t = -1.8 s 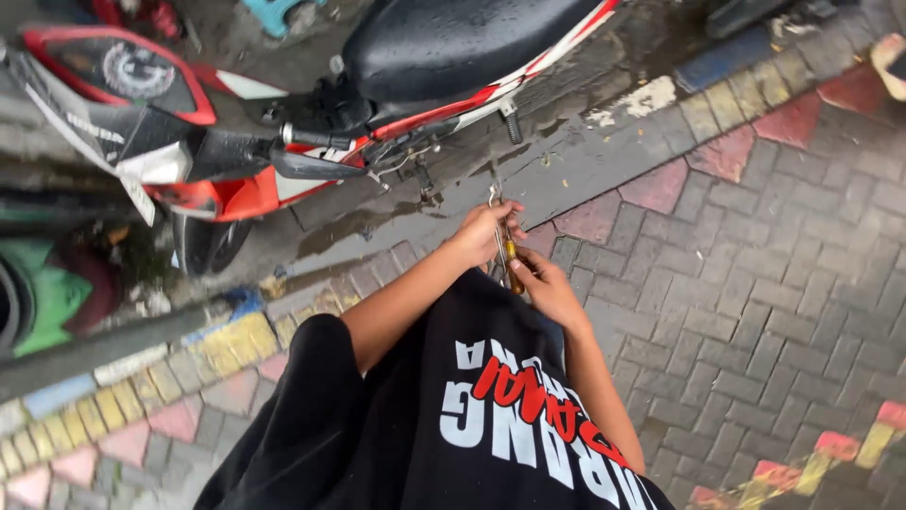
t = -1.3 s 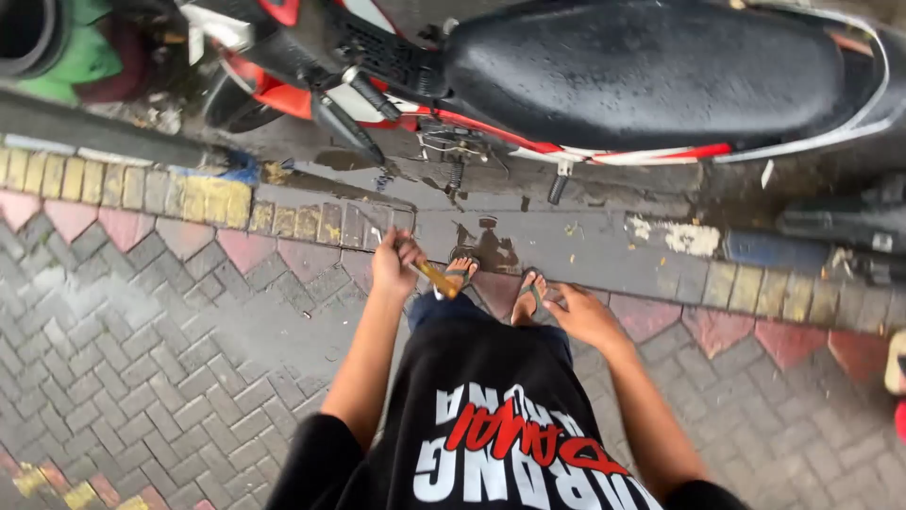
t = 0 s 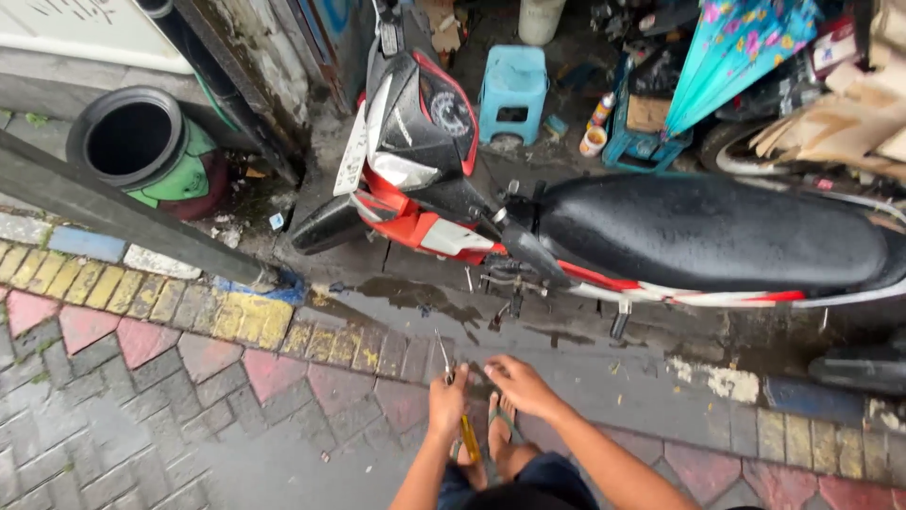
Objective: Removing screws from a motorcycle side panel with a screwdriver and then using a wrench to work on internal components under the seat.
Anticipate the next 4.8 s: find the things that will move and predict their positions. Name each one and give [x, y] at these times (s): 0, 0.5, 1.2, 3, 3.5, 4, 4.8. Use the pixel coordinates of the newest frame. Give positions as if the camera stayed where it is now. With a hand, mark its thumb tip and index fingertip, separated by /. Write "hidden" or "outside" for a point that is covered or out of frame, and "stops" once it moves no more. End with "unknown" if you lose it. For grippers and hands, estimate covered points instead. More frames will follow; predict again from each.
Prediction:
yellow-handled screwdriver and wrench bunch: [457, 401] [422, 362] [427, 378] [396, 406] [399, 390] [400, 389] [387, 409]
long silver ring wrench: hidden hidden hidden [470, 255] [452, 284] [452, 286] [464, 255]
left hand: [466, 364]/[473, 375] [429, 337]/[435, 337] [429, 382]/[426, 386] [401, 409]/[398, 408] [399, 399]/[403, 396] [398, 397]/[403, 396] [393, 411]/[390, 412]
right hand: [489, 365]/[485, 360] [466, 352]/[468, 350] [464, 335]/[468, 328] [474, 265]/[474, 266] [460, 305]/[459, 299] [458, 306]/[458, 300] [468, 269]/[469, 266]

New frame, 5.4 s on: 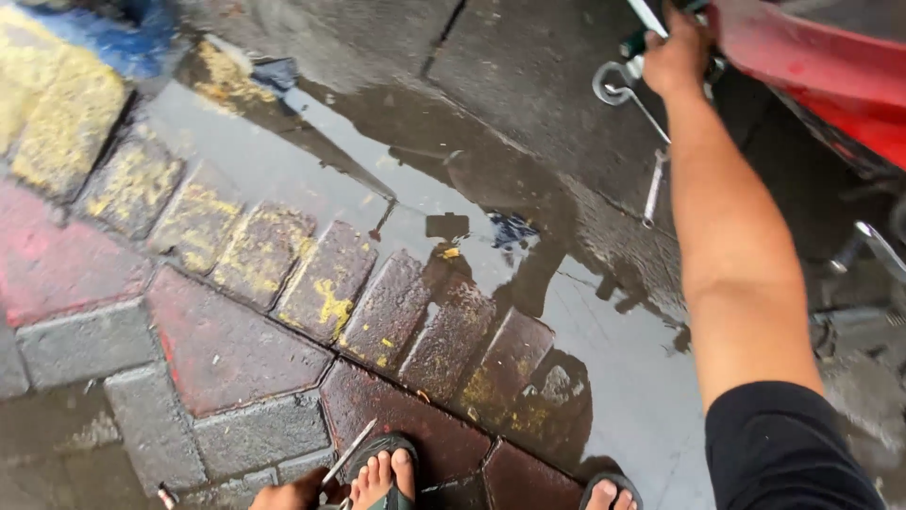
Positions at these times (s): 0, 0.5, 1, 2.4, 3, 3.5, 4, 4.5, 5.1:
yellow-handled screwdriver and wrench bunch: [340, 494] [339, 486] outside hidden hidden hidden hidden hidden hidden
long silver ring wrench: [650, 20] [637, 2] [493, 365] hidden hidden hidden hidden hidden hidden
right hand: [656, 30]/[668, 2] [663, 85]/[661, 78] [458, 347]/[470, 339] unknown

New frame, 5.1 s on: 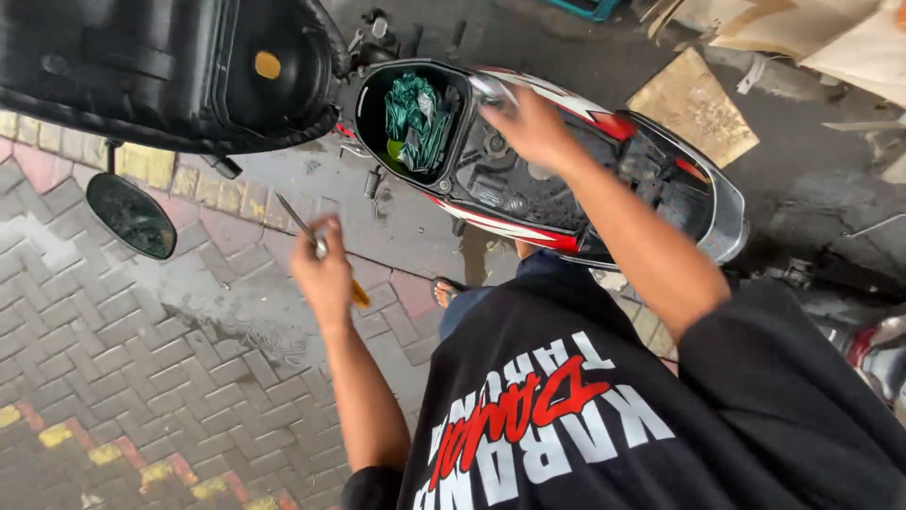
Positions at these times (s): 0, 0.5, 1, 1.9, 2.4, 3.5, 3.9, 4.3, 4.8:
yellow-handled screwdriver and wrench bunch: [320, 251] [393, 252] [381, 308] [522, 285] [478, 286] [351, 341] [463, 340] [503, 296] [583, 188]
long silver ring wrench: [495, 96] [556, 228] [553, 276] [609, 240] [557, 306] [550, 406] [590, 432] [627, 385] [576, 255]
left hand: [334, 224]/[336, 216] [402, 245]/[405, 242] [390, 284]/[411, 294] [549, 278]/[552, 269] [494, 279]/[502, 277] [367, 337]/[368, 337] [480, 344]/[467, 329] [513, 298]/[501, 298] [587, 200]/[576, 200]
right hand: [500, 122]/[507, 107] [551, 202]/[542, 196] [560, 256]/[550, 246] [628, 227]/[620, 210] [669, 289]/[631, 256] [546, 405]/[547, 398] [592, 430]/[587, 422] [623, 390]/[624, 378] [580, 263]/[559, 265]

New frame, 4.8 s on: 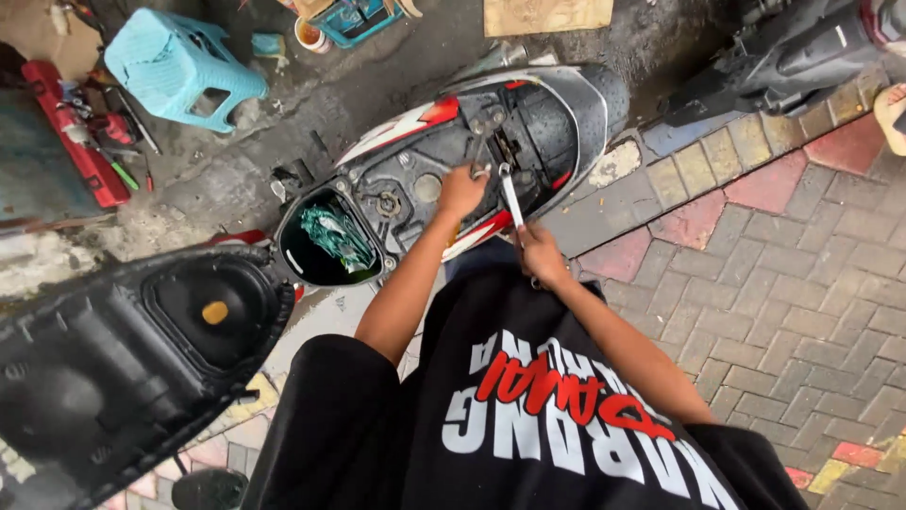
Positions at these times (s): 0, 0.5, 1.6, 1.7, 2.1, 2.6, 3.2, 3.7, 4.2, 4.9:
yellow-handled screwdriver and wrench bunch: [474, 167] [482, 195] [398, 183] [400, 183] [396, 186] [402, 208] stops
long silver ring wrench: [518, 220] [524, 231] [535, 227] [535, 227] [533, 222] [534, 220] [533, 213] [539, 202] [548, 198] [548, 201]
left hand: [486, 172]/[482, 177] [500, 186]/[501, 181] [399, 176]/[389, 176] [406, 181]/[389, 179] [405, 190]/[389, 183] [509, 192]/[505, 172] [521, 198]/[520, 183] [517, 192]/[516, 180] [514, 189]/[518, 181] [509, 193]/[513, 176]
right hand: [526, 223]/[514, 239] [528, 233]/[521, 248] [538, 226]/[534, 244] [539, 226]/[534, 243] [539, 226]/[532, 245] [538, 224]/[536, 241] [534, 221]/[535, 238] [551, 205]/[559, 222] [557, 206]/[574, 213] [565, 211]/[579, 209]

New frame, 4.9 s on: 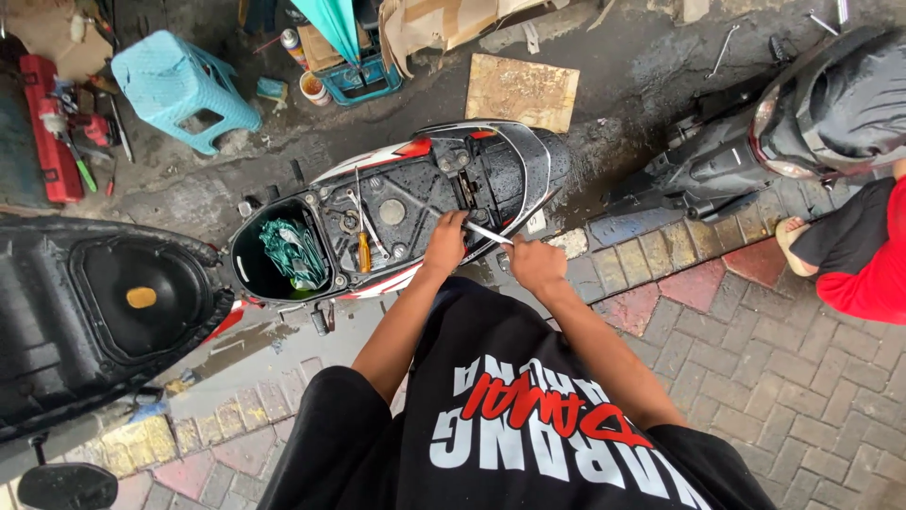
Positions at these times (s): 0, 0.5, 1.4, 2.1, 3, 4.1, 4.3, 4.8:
long silver ring wrench: [495, 237] [491, 234] [516, 211] [499, 254] [474, 264] [504, 235] [509, 197] [501, 195]
right hand: [509, 246]/[522, 249] [503, 242]/[514, 247] [518, 234]/[531, 247] [508, 282]/[506, 275] [477, 284]/[478, 281] [538, 242]/[540, 245] [559, 174]/[563, 172] [541, 174]/[549, 168]

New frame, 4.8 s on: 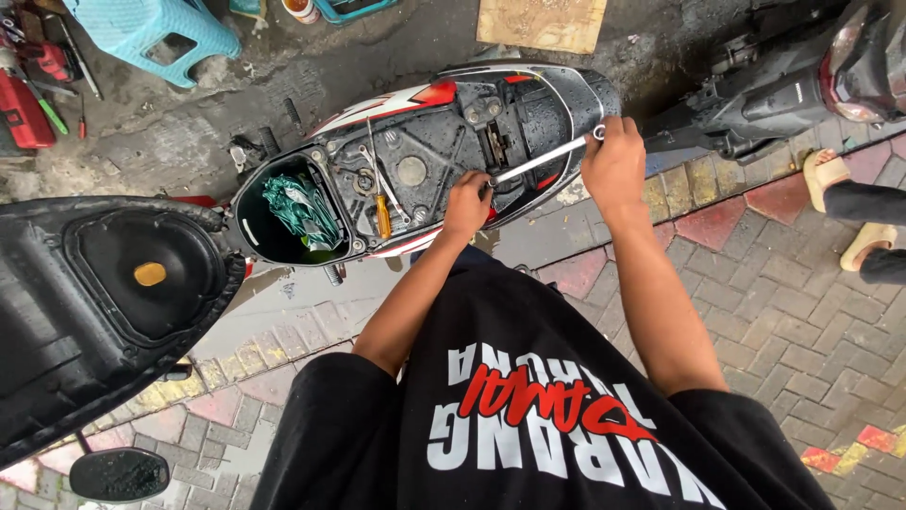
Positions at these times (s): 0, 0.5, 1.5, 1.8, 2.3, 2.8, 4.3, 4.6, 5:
long silver ring wrench: [544, 159] [394, 135] [514, 233] [530, 208] [552, 200] [547, 238] [553, 207] stops
left hand: [489, 187]/[489, 177] [391, 207]/[395, 192] [499, 184]/[490, 174] [496, 176]/[495, 169] [485, 184]/[494, 173] [487, 181]/[488, 172] [492, 174]/[485, 161] [492, 176]/[487, 162] [488, 178]/[491, 170]
right hand: [592, 134]/[604, 127] [389, 143]/[399, 140] [518, 273]/[529, 266] [554, 221]/[555, 216] [579, 219]/[585, 216] [570, 256]/[572, 259] [568, 231]/[563, 235] stops

